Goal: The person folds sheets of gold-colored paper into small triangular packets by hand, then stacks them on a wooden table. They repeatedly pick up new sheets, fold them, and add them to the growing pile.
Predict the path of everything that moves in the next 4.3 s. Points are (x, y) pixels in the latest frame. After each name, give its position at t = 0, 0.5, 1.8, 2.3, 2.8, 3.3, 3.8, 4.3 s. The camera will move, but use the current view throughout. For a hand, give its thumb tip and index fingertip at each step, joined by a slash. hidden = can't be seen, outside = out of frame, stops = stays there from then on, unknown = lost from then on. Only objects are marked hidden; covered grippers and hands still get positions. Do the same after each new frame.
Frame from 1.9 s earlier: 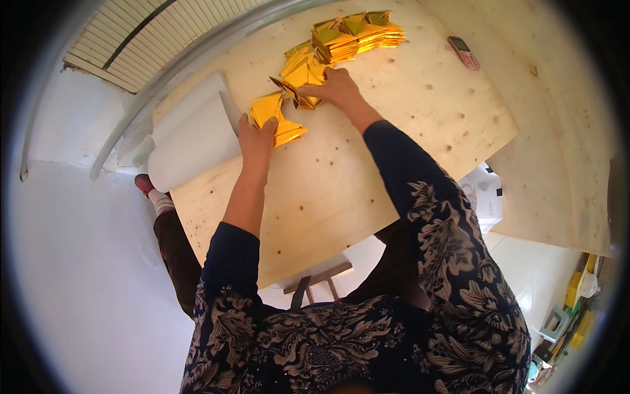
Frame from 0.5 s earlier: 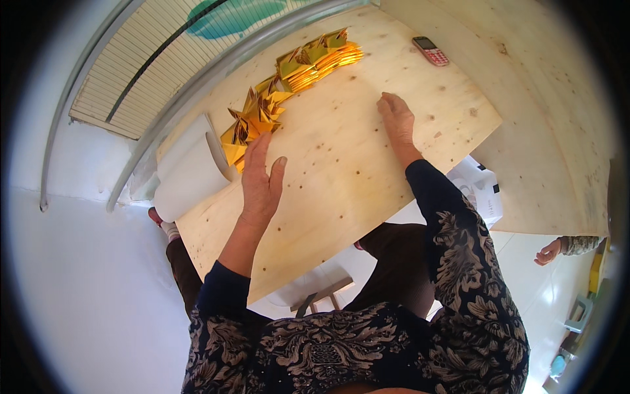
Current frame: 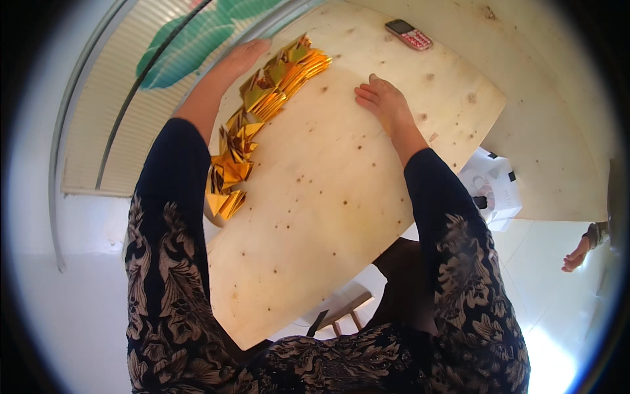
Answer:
thick stack of folded gold packets: (301, 61) (298, 64) (383, 66) (389, 151) (350, 231) (410, 202) (409, 257) (455, 289)
single folded gold packet: hidden hidden hidden (351, 146) (351, 146) (332, 176) hidden hidden
left hand: (272, 43)/(265, 39) (289, 49)/(285, 48) (366, 57)/(360, 44) (381, 140)/(370, 116) (309, 208)/(304, 187) (333, 206)/(328, 184) (393, 245)/(408, 230) (445, 320)/(468, 263)
right hand: (374, 77)/(370, 81) (371, 87)/(371, 86) (378, 93)/(392, 74) (399, 162)/(399, 145) (365, 243)/(366, 224) (419, 223)/(419, 206) (426, 270)/(428, 244) (454, 313)/(460, 283)

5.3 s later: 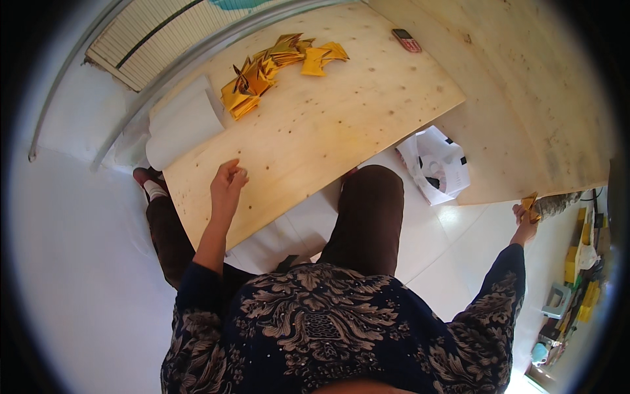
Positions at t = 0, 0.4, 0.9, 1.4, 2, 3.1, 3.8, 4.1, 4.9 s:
thick stack of folded gold packets: (531, 207) (539, 229) hidden hidden hidden hidden hidden hidden hidden
small bunch of folded gold packets: (321, 57) (321, 57) (331, 58) (334, 71) (348, 99) (528, 248) (538, 225) (556, 227) hidden
left hand: (243, 170)/(239, 161) (303, 83)/(293, 82) (325, 70)/(312, 57) (344, 49)/(325, 45) (352, 106)/(325, 76) (242, 203)/(240, 194) (227, 210)/(225, 206) (229, 205)/(228, 200) (288, 44)/(278, 38)
right hand: (527, 210)/(528, 214) (528, 227)/(529, 228) (363, 43)/(362, 49) (373, 62)/(368, 66) (351, 98)/(357, 94) (525, 247)/(523, 251) (542, 217)/(540, 217) (551, 235)/(547, 232) (331, 52)/(344, 52)

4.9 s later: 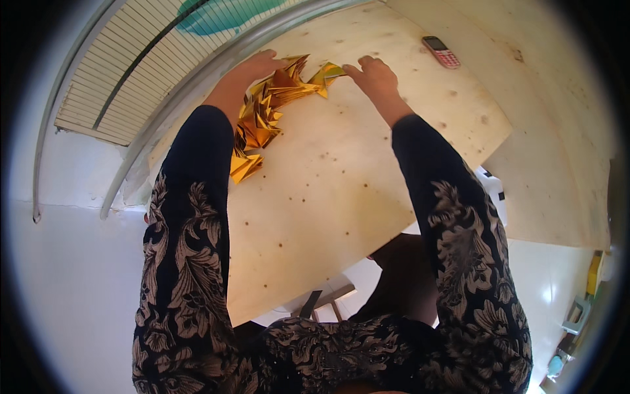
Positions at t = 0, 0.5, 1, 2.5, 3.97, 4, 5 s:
stack of folded gold packets: (286, 82) (291, 87) (305, 83) (348, 351) (320, 341) (320, 341) (337, 336)
single folded gold packet: (329, 74) (323, 80) (371, 69) hidden hidden hidden hidden
left hand: (286, 63)/(274, 53) (298, 78)/(286, 74) (312, 76)/(303, 54) (374, 313)/(383, 290) (288, 290)/(304, 278) (290, 290)/(309, 279) (328, 304)/(336, 282)
right hand: (344, 70)/(361, 68) (331, 81)/(349, 71) (382, 63)/(382, 62) (365, 327)/(360, 298) (343, 321)/(340, 295) (338, 323)/(335, 295) (331, 322)/(332, 290)

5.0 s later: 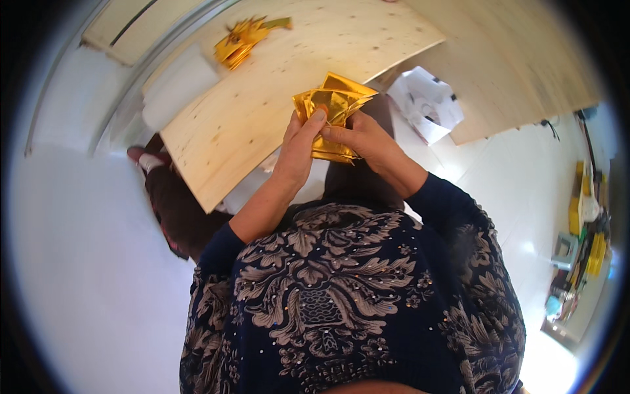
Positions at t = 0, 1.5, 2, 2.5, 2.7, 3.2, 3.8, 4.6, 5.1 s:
stack of folded gold packets: (332, 115) (545, 148) (548, 148) (542, 151) (543, 153) (564, 129) hidden hidden hidden
loose pile of folded gold packets: (246, 34) (246, 34) (246, 34) (246, 34) (246, 34) (246, 34) (246, 34) (260, 28) (268, 29)
thin stack of folded gold packets: (232, 54) (232, 54) (232, 54) (232, 54) (232, 54) (232, 54) (232, 54) (245, 42) (252, 43)
white-backed gold paper sheet: (181, 93) (181, 93) (181, 93) (181, 93) (181, 93) (181, 93) (181, 93) (181, 93) (174, 103)
left hand: (318, 112)/(323, 103) (189, 188)/(195, 186) (192, 187)/(197, 185) (195, 188)/(200, 186) (195, 185)/(200, 184) (189, 174)/(192, 172) (172, 181)/(172, 178) (165, 161)/(163, 159) (208, 94)/(215, 87)
right hand: (324, 128)/(320, 112) (540, 140)/(539, 141) (544, 142)/(545, 143) (546, 150)/(546, 148) (551, 150)/(553, 153) (502, 143)/(502, 146) (244, 87)/(232, 70) (241, 49)/(235, 36) (242, 101)/(241, 97)

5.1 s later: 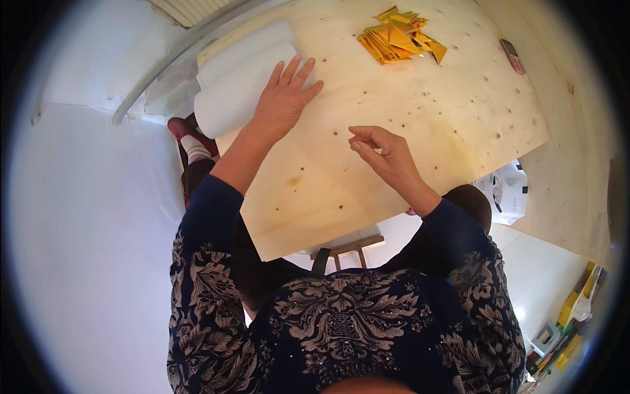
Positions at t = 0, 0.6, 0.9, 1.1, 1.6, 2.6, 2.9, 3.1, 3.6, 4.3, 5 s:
white-backed gold paper sheet: (246, 95) (290, 116) (309, 144) (311, 170) (320, 190) (310, 197) (329, 215) (333, 218) (327, 234) (338, 302) (294, 152)
left hand: (300, 96)/(311, 89) (352, 129)/(360, 124) (331, 189)/(339, 150) (300, 204)/(297, 182) (280, 217)/(287, 208) (297, 193)/(289, 169) (346, 195)/(347, 168) (348, 200)/(348, 171) (344, 215)/(336, 174) (361, 243)/(368, 230) (223, 180)/(214, 166)
right hand: (356, 145)/(353, 133) (348, 134)/(349, 124) (366, 158)/(362, 154) (369, 194)/(364, 184) (371, 214)/(376, 188) (359, 201)/(365, 197) (372, 234)/(377, 229) (387, 217)/(395, 206) (374, 245)/(376, 235) (382, 351)/(379, 345) (324, 97)/(334, 76)

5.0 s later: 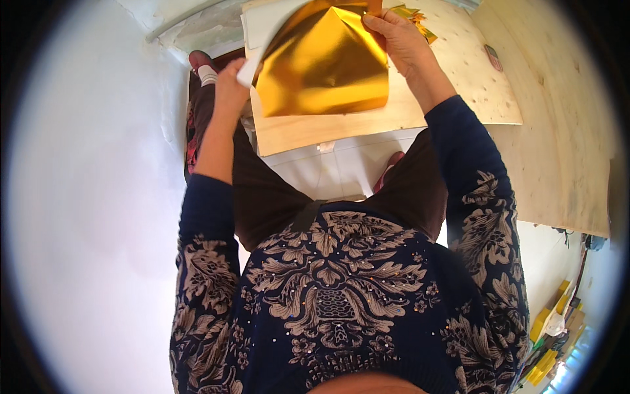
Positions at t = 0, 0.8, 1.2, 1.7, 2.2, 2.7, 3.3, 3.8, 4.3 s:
loose pile of folded gold packets: (411, 22) (411, 22) (411, 22) (411, 22) (411, 22) (403, 25) (394, 29) (402, 42) (410, 45)
white-backed gold paper sheet: (320, 61) (326, 98) stops
left hand: (258, 67)/(252, 59) (261, 105)/(267, 90) (182, 123)/(183, 116) (77, 131)/(86, 91) unknown
right hand: (358, 19)/(363, 15) (388, 96)/(378, 87) (386, 220)/(385, 210) unknown

